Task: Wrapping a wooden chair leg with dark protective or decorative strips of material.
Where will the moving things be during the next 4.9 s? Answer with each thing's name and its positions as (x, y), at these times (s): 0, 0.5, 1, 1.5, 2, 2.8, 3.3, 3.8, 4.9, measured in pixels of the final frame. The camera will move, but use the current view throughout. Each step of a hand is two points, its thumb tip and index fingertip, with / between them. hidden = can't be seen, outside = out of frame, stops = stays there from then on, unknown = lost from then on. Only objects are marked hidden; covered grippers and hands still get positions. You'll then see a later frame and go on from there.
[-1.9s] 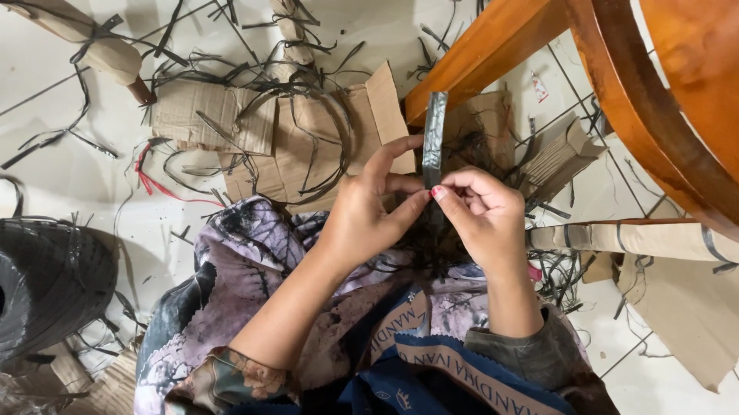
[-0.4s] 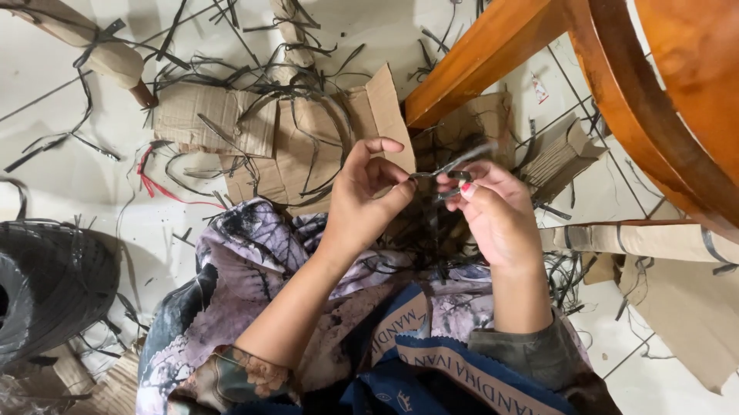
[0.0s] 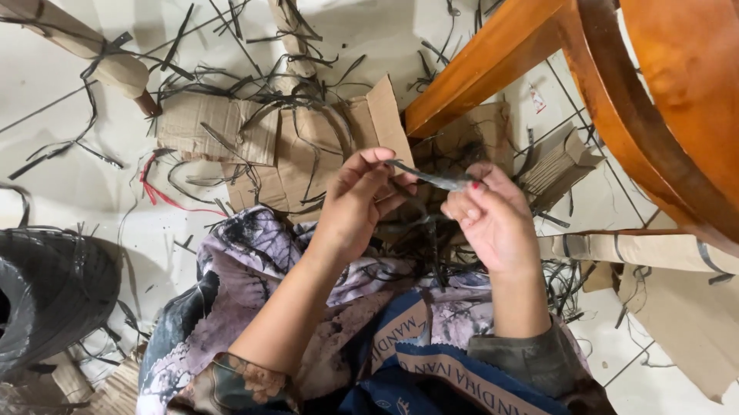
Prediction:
black plastic raffia strip: (439, 181) (434, 187) (496, 201) (469, 209) hidden hidden hidden hidden hidden
black plastic raffia strip: (335, 118) (335, 118) (335, 118) (335, 118) (335, 118) (335, 118) (335, 146) (413, 205) (384, 199)
left hand: (382, 169)/(392, 155) (420, 204)/(405, 184) (356, 271)/(350, 270) (427, 271)/(445, 220) (369, 245)/(385, 212) (375, 209)/(333, 196) (338, 150)/(326, 122) (395, 182)/(407, 175) (354, 170)/(369, 156)
right hand: (474, 187)/(469, 176) (445, 206)/(442, 201) (503, 158)/(480, 184) (487, 219)/(490, 203) (440, 235)/(439, 209) (416, 233)/(421, 214) (406, 207)/(398, 192) (412, 195)/(412, 193) (392, 213)/(390, 206)

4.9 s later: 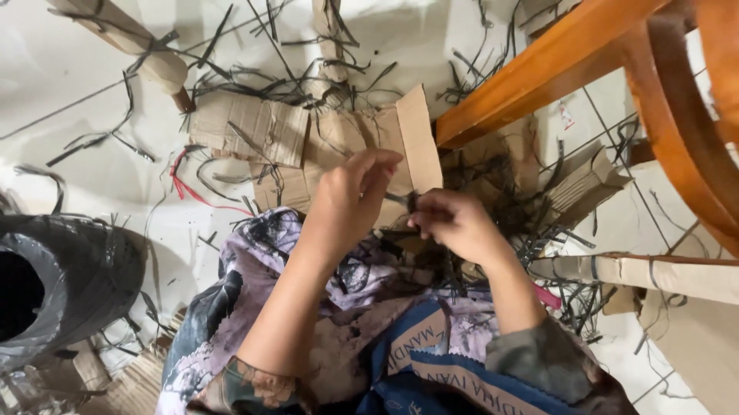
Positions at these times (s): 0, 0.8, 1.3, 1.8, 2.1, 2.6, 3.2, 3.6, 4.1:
black plastic raffia strip: (409, 203) (451, 217) (454, 220) (453, 222) (455, 223) (453, 228) (459, 223) (459, 234) (465, 234)
left hand: (385, 173)/(399, 160) (443, 201)/(449, 209) (447, 201)/(448, 205) (450, 211)/(450, 195) (461, 216)/(455, 201) (451, 212)/(451, 203) (451, 208)/(453, 205) (454, 213)/(458, 210) (457, 212)/(459, 206)
right hand: (414, 218)/(412, 211) (461, 211)/(466, 208) (464, 207)/(463, 214) (464, 206)/(462, 212) (471, 208)/(467, 213) (471, 209)/(467, 212) (464, 213)/(464, 207) (470, 209)/(476, 203) (466, 203)/(478, 206)

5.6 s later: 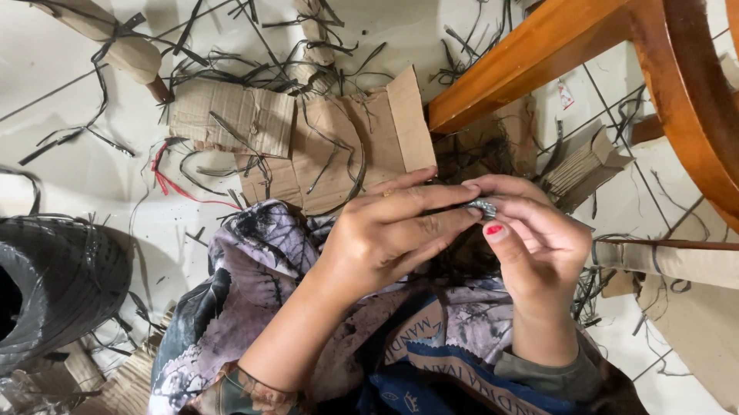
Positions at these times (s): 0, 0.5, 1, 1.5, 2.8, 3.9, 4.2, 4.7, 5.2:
black plastic raffia strip: (479, 210) (463, 219) (471, 205) (466, 205) (456, 214) (453, 210) (452, 209) (447, 215) (463, 211)
left hand: (458, 239)/(471, 214) (460, 236)/(465, 168) (456, 218)/(464, 195) (444, 217)/(459, 174) (443, 217)/(441, 168) (440, 205)/(433, 159) (445, 218)/(446, 165) (451, 218)/(448, 161) (462, 235)/(458, 171)
right hand: (486, 229)/(484, 207) (489, 230)/(483, 216) (474, 218)/(481, 205) (485, 201)/(492, 190) (475, 223)/(476, 210) (469, 235)/(484, 208) (469, 239)/(482, 209) (462, 247)/(466, 219) (478, 223)/(482, 214)

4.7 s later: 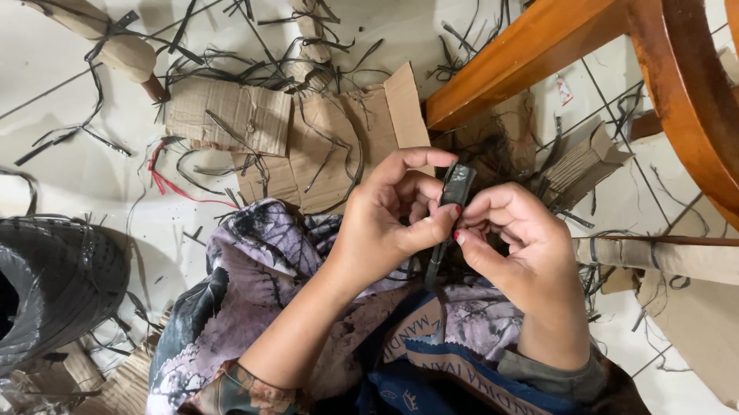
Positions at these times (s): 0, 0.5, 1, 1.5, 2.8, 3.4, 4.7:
black plastic raffia strip: (448, 213) (464, 210) (466, 222) (463, 227) (468, 224) (470, 227) (475, 225)
left hand: (451, 217)/(449, 160) (463, 234)/(459, 170) (448, 227)/(464, 195) (444, 231)/(463, 187) (457, 219)/(458, 194) (457, 219)/(458, 195) (463, 226)/(462, 198)
right hand: (463, 245)/(467, 217) (479, 221)/(483, 213) (485, 219)/(495, 208) (478, 222)/(492, 208) (478, 204)/(492, 197) (478, 200)/(487, 201) (484, 203)/(496, 209)

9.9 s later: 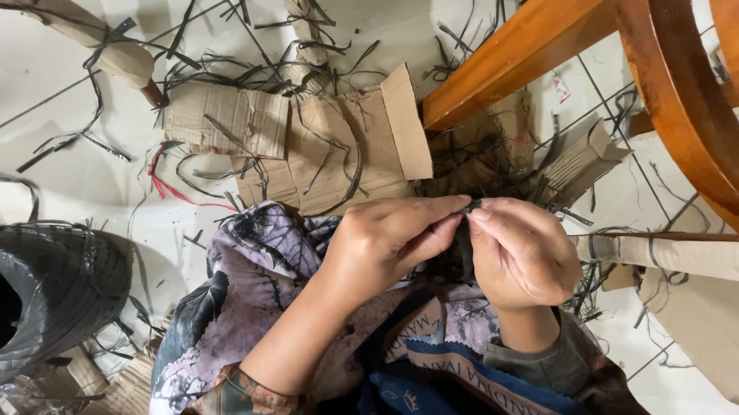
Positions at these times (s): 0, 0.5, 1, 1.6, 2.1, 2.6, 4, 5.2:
black plastic raffia strip: (465, 227) (463, 229) (449, 224) (396, 205) (433, 215) (423, 205) (399, 166) (440, 204)
left hand: (452, 224)/(456, 198) (458, 216)/(456, 204) (448, 210)/(442, 215) (311, 118)/(331, 124) (408, 210)/(417, 229) (363, 216)/(353, 224) (439, 205)/(434, 197) (435, 206)/(435, 195)
right hand: (473, 203)/(485, 210) (468, 200)/(476, 194) (450, 213)/(456, 215) (444, 219)/(452, 187) (461, 175)/(455, 190) (513, 149)/(498, 157) (464, 237)/(499, 211) (440, 224)/(445, 206)

